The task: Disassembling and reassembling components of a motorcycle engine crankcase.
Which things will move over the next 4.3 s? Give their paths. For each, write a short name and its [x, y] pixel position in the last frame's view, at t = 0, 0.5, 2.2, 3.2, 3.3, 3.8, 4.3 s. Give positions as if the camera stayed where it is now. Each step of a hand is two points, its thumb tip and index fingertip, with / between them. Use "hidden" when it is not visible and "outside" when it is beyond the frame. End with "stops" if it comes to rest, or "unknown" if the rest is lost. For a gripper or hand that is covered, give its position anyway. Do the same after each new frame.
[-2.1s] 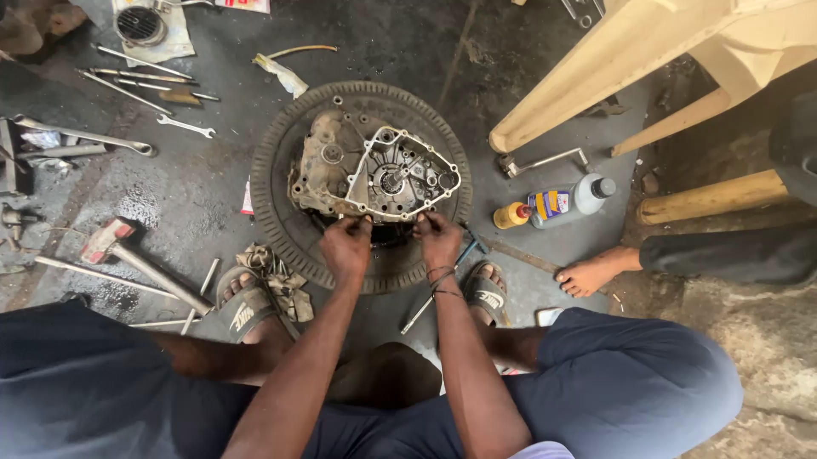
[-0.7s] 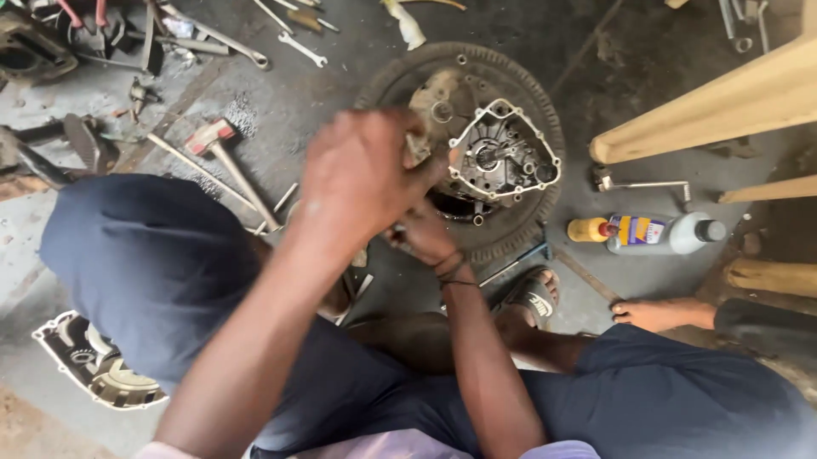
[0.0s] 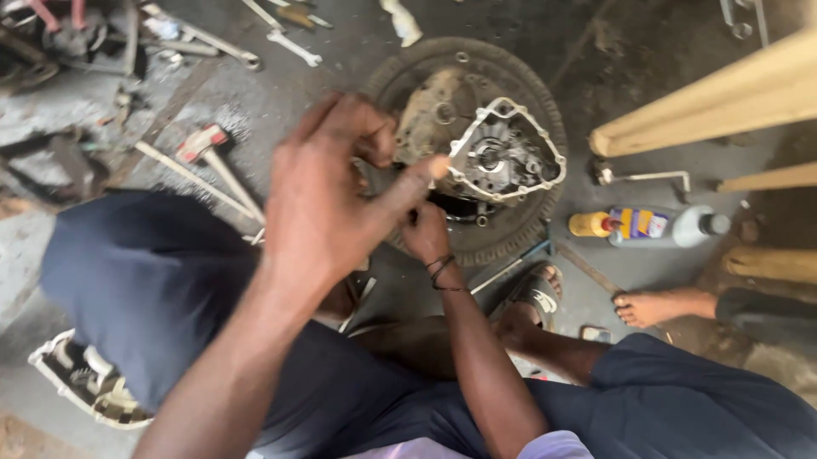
blue T-handle socket wrench: [513, 265] [513, 265] [513, 265] [496, 279] [494, 277] [492, 278] [500, 279]
left hand: [433, 168]/[383, 152] [451, 118]/[450, 62] [468, 127]/[499, 82] [423, 167]/[437, 114] [417, 167]/[433, 112] [433, 172]/[449, 118] [443, 175]/[466, 126]
right hand: [400, 211]/[406, 209] [536, 189]/[532, 180] [410, 166]/[417, 86] [494, 272]/[502, 273] [491, 272]/[501, 273] [496, 278]/[514, 274] [528, 250]/[523, 258]

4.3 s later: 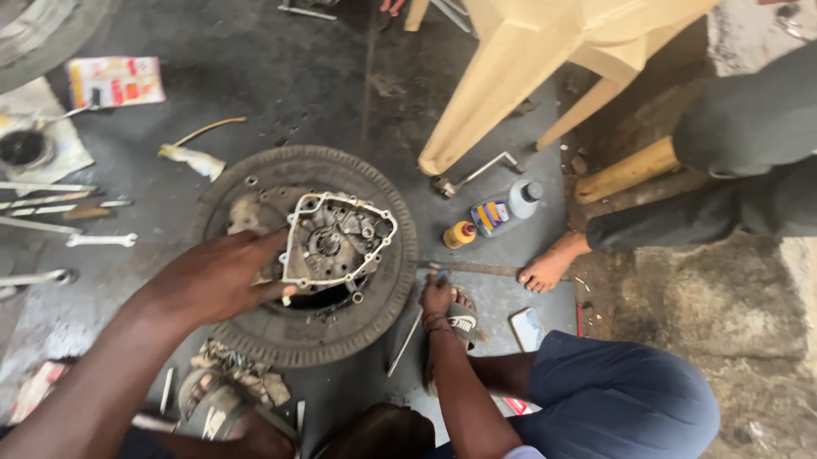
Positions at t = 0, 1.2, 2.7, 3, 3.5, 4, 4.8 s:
blue T-handle socket wrench: [424, 306] [436, 160] [417, 165] [396, 174] [399, 183] stops
left hand: [286, 287]/[286, 230] [332, 242]/[324, 172] [392, 181]/[404, 147] [373, 173]/[397, 133] [384, 163]/[399, 144] [397, 159]/[403, 144] [394, 154]/[390, 147]
right hand: [432, 267]/[434, 275] [435, 146]/[417, 161] [465, 205]/[454, 179] [406, 175]/[425, 133] [404, 161]/[422, 180] [409, 158]/[430, 176] [416, 150]/[431, 166]

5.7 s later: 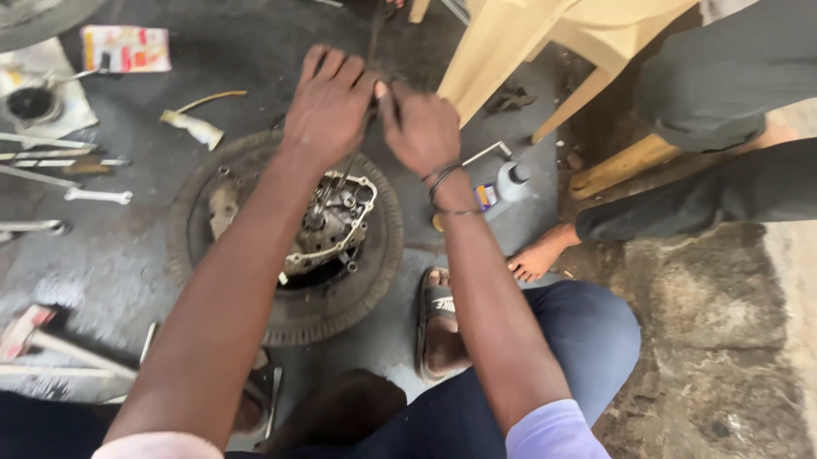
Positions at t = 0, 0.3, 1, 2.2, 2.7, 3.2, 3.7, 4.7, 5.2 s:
left hand: [369, 101]/[372, 80] [366, 98]/[370, 79] [361, 105]/[359, 96] [360, 138]/[360, 119] [364, 139]/[364, 117] [374, 143]/[359, 129] [367, 136]/[353, 126] [305, 154]/[283, 125] unknown
right hand: [378, 88]/[390, 106] [379, 91]/[391, 104] [375, 93]/[388, 114] [373, 104]/[391, 61] [383, 50]/[390, 73] [373, 105]/[375, 71] [398, 127]/[364, 95] [400, 129]/[378, 95] [408, 137]/[402, 129]

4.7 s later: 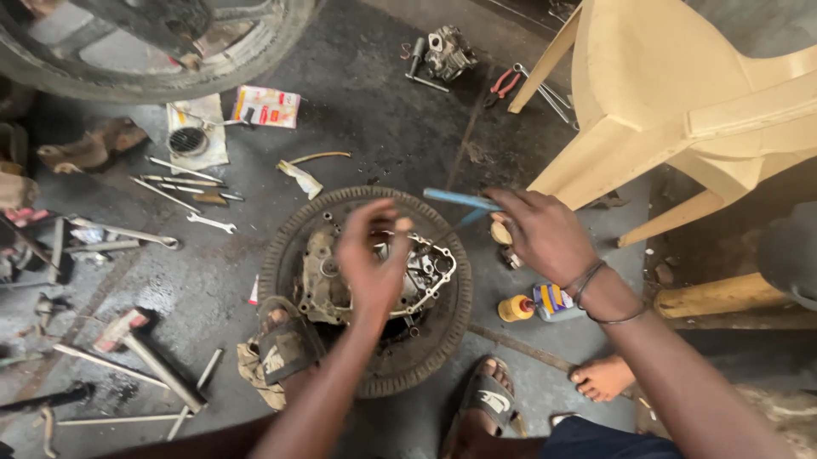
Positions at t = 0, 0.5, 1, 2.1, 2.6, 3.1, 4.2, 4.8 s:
blue T-handle socket wrench: [477, 210] hidden hidden [472, 217] [475, 198] [492, 210] [462, 193] [465, 201]
right hand: [499, 221]/[486, 188] [502, 226]/[497, 217] [500, 249]/[495, 237] [496, 228]/[479, 198] [510, 219]/[482, 171] [501, 200]/[501, 158] [513, 219]/[505, 205] [448, 236]/[448, 225]

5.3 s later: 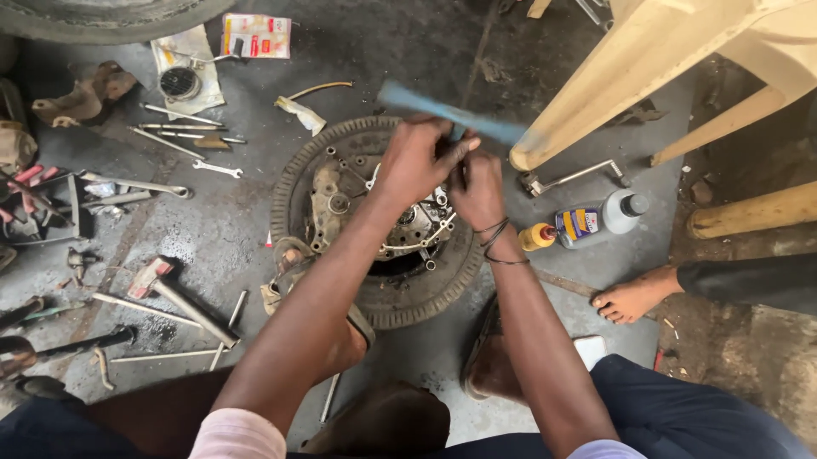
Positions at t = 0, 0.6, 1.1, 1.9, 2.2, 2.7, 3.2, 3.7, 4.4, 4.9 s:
blue T-handle socket wrench: [456, 128] [421, 132] [417, 131] [399, 127] [402, 131] [405, 126] [410, 149] [409, 146] [419, 144] [404, 145]
left hand: [474, 148]/[457, 131] [422, 148]/[414, 124] [416, 147]/[409, 124] [406, 157]/[398, 128] [391, 145]/[399, 138] [391, 162]/[397, 145] [435, 158]/[423, 129] [414, 165]/[403, 150] [418, 164]/[413, 139] [417, 154]/[402, 140]
right hand: [455, 165]/[456, 158] [418, 164]/[416, 163] [415, 165]/[417, 160] [350, 123]/[366, 117] [353, 116]/[365, 123] [385, 157]/[428, 161] [416, 190]/[417, 164] [400, 181]/[399, 169] [415, 181]/[410, 169] [404, 179]/[403, 169]

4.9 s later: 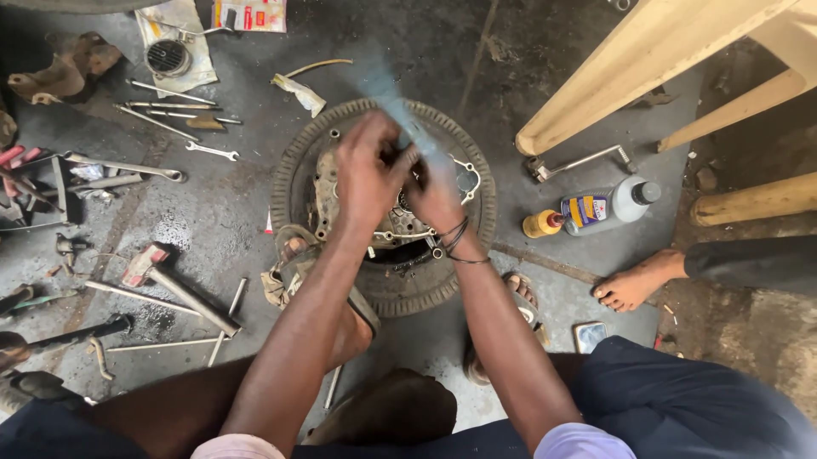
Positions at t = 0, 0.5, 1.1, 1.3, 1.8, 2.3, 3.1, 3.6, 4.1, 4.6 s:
blue T-handle socket wrench: [406, 133] [413, 121] [408, 139] [417, 130] [417, 127] [553, 129] [519, 157] [516, 130] stops
left hand: [421, 143]/[405, 129] [435, 149]/[401, 122] [419, 152]/[400, 141] [430, 158]/[402, 119] [423, 154]/[412, 128] [530, 152]/[537, 115] [507, 174]/[518, 145] [486, 178]/[497, 159] [521, 48]/[539, 44] [488, 53]/[500, 87]
right hand: [406, 168]/[404, 158] [413, 163]/[407, 150] [401, 164]/[401, 153] [409, 171]/[402, 158] [408, 165]/[407, 150] [512, 171]/[505, 169] [592, 147]/[574, 124] [508, 144]/[542, 101] [519, 167]/[539, 112] [531, 159]/[540, 122]

